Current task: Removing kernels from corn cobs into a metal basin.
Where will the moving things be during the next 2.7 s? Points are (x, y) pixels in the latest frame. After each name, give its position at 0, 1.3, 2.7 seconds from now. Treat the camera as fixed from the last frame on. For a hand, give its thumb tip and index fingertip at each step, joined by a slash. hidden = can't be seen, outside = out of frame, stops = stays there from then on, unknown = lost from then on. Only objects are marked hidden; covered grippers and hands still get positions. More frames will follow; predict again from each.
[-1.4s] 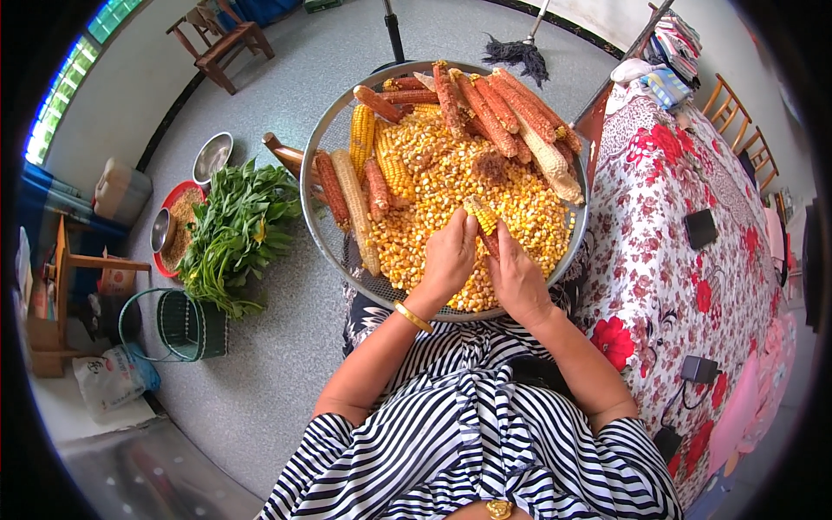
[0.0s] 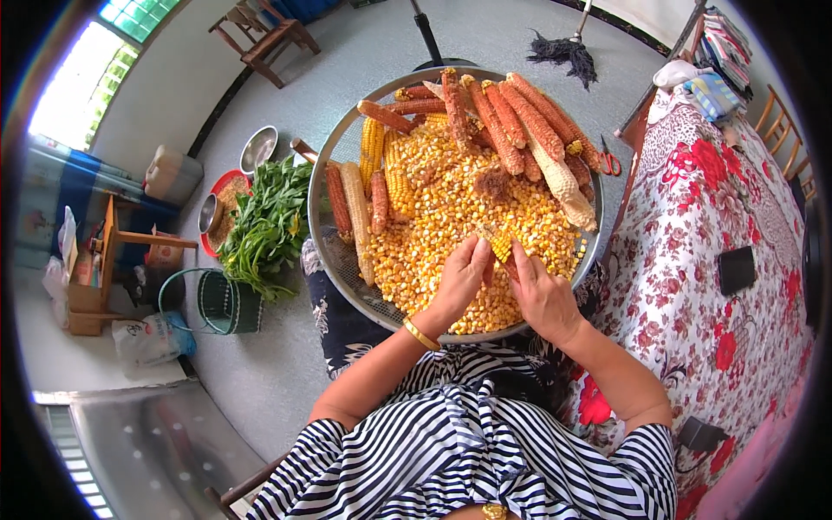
left hand: (487, 241)/(488, 263) (484, 258)/(480, 264) (489, 252)/(483, 260)
right hand: (516, 281)/(518, 239) (517, 287)/(504, 277) (520, 291)/(523, 249)

